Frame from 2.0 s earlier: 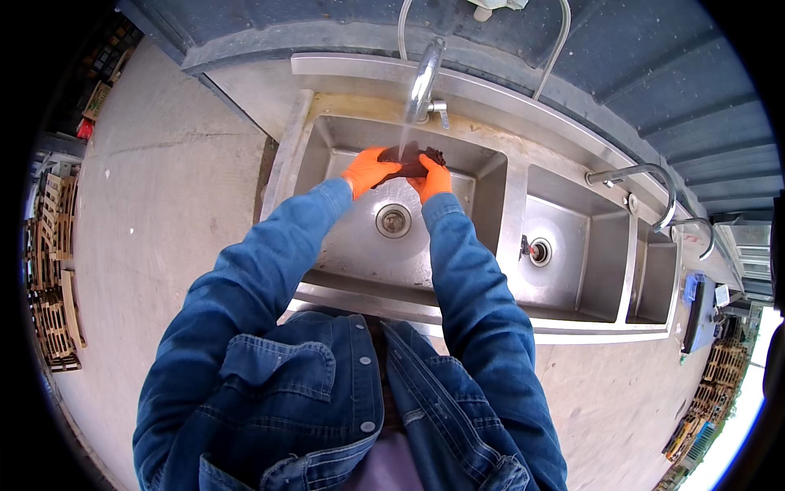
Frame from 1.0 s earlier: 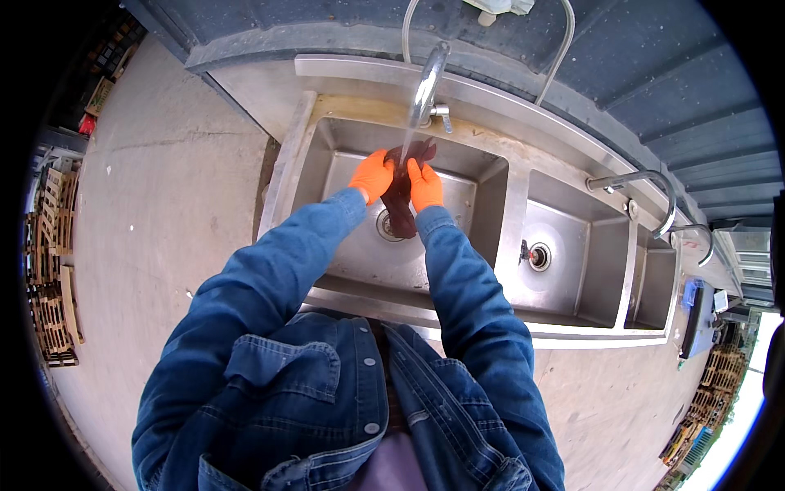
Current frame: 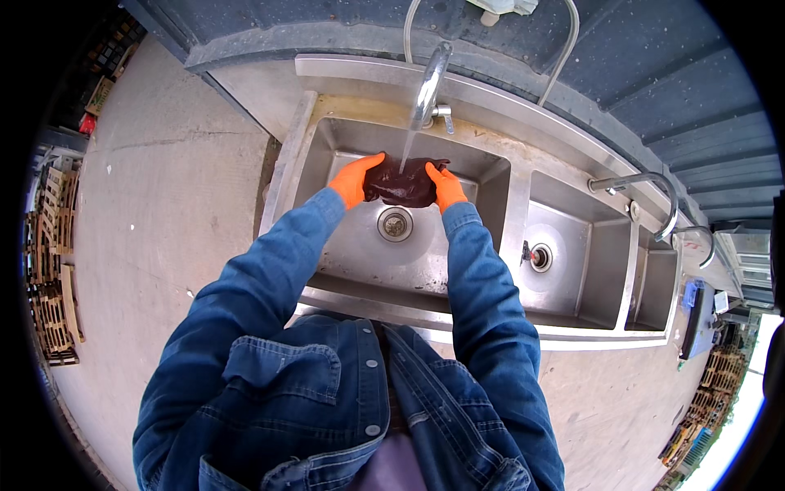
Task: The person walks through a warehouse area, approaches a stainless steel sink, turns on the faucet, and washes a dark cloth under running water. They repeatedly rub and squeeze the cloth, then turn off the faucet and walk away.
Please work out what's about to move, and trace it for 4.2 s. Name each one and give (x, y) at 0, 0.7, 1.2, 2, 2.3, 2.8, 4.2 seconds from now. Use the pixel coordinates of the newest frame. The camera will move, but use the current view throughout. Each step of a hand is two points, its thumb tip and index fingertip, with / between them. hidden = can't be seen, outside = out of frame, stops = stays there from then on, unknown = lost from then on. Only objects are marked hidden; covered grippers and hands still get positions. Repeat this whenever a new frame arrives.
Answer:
left hand: (379, 157)/(384, 157) (411, 167)/(415, 162) (383, 162)/(399, 181) (389, 178)/(394, 175) (384, 180)/(388, 174) (401, 181)/(406, 179) (395, 192)/(400, 170)
right hand: (427, 164)/(425, 166) (430, 157)/(415, 167) (400, 162)/(396, 162) (428, 162)/(412, 161) (414, 155)/(415, 146) (453, 129)/(451, 136) (407, 190)/(411, 176)

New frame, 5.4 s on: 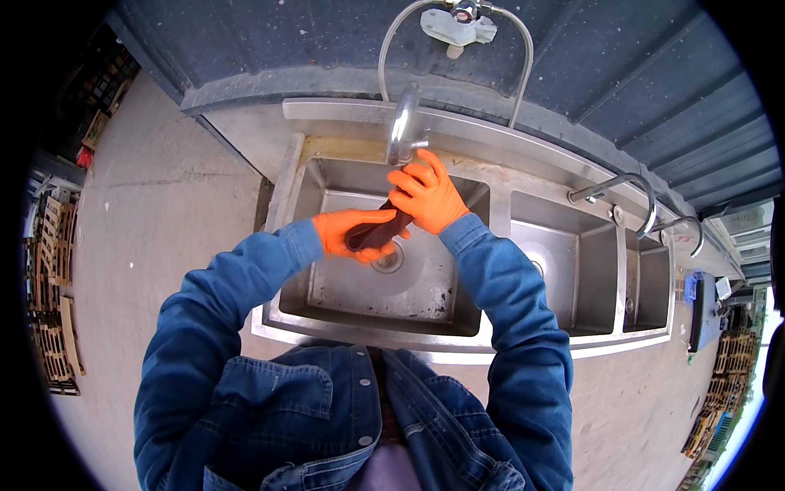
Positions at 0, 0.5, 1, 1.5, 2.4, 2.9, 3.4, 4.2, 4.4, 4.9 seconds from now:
dark brown cloth: (380, 227) (390, 208) (391, 208) (383, 213) (389, 216) (394, 203) (374, 265) (138, 236) (132, 214) (100, 150)
left hand: (390, 213)/(404, 238) (381, 226)/(385, 208) (385, 218)/(399, 191) (377, 215)/(390, 221) (366, 214)/(384, 201) (379, 200)/(388, 185) (366, 276)/(361, 270) (132, 252)/(135, 247) (120, 228)/(121, 225) (97, 145)/(100, 145)
right hand: (407, 203)/(400, 197) (399, 215)/(399, 199) (389, 225)/(390, 197) (403, 222)/(392, 184) (375, 234)/(381, 220) (376, 222)/(381, 207) (414, 263)/(420, 247) (137, 218)/(138, 205) (149, 208)/(148, 193) (106, 150)/(112, 151)

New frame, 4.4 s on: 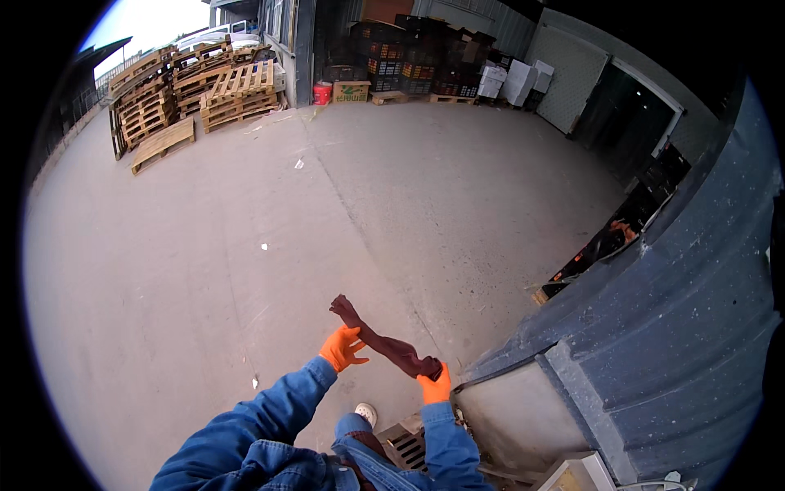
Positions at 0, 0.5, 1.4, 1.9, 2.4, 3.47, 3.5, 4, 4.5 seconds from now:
dark brown cloth: (388, 347) (406, 196) (520, 134) (520, 106) (548, 119) (575, 114) (575, 115) (590, 124) (595, 126)
left hand: (356, 332)/(356, 326) (419, 195)/(413, 191) (484, 118)/(486, 121) (527, 106)/(531, 108) (549, 126)/(547, 125) (576, 118)/(579, 118) (577, 119)/(579, 118) (592, 125)/(593, 125) (599, 127)/(599, 126)
right hand: (415, 376)/(428, 360) (413, 210)/(412, 216) (520, 127)/(521, 132) (531, 109)/(526, 107) (551, 113)/(549, 116) (573, 114)/(573, 114) (573, 116)/(573, 116) (594, 127)/(592, 129) (595, 127)/(594, 130)

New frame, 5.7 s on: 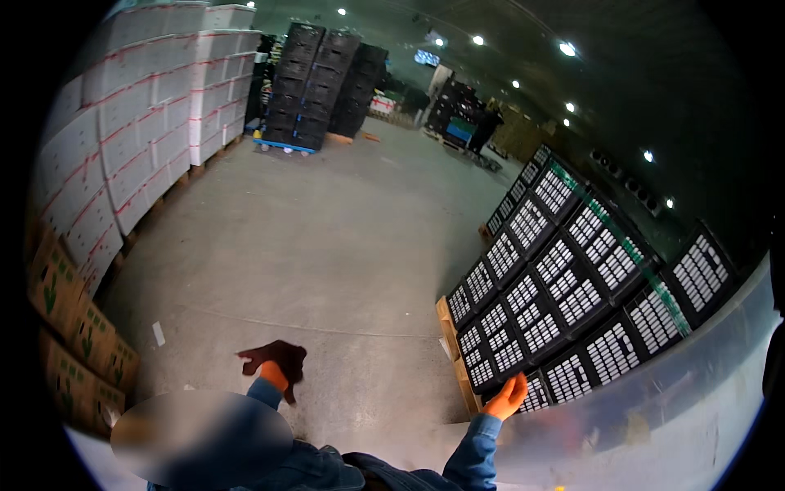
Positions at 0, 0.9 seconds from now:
dark brown cloth: (277, 358) (346, 185)
left hand: (304, 376)/(306, 362) (359, 191)/(357, 187)
right hand: (509, 383)/(515, 376) (447, 142)/(448, 138)

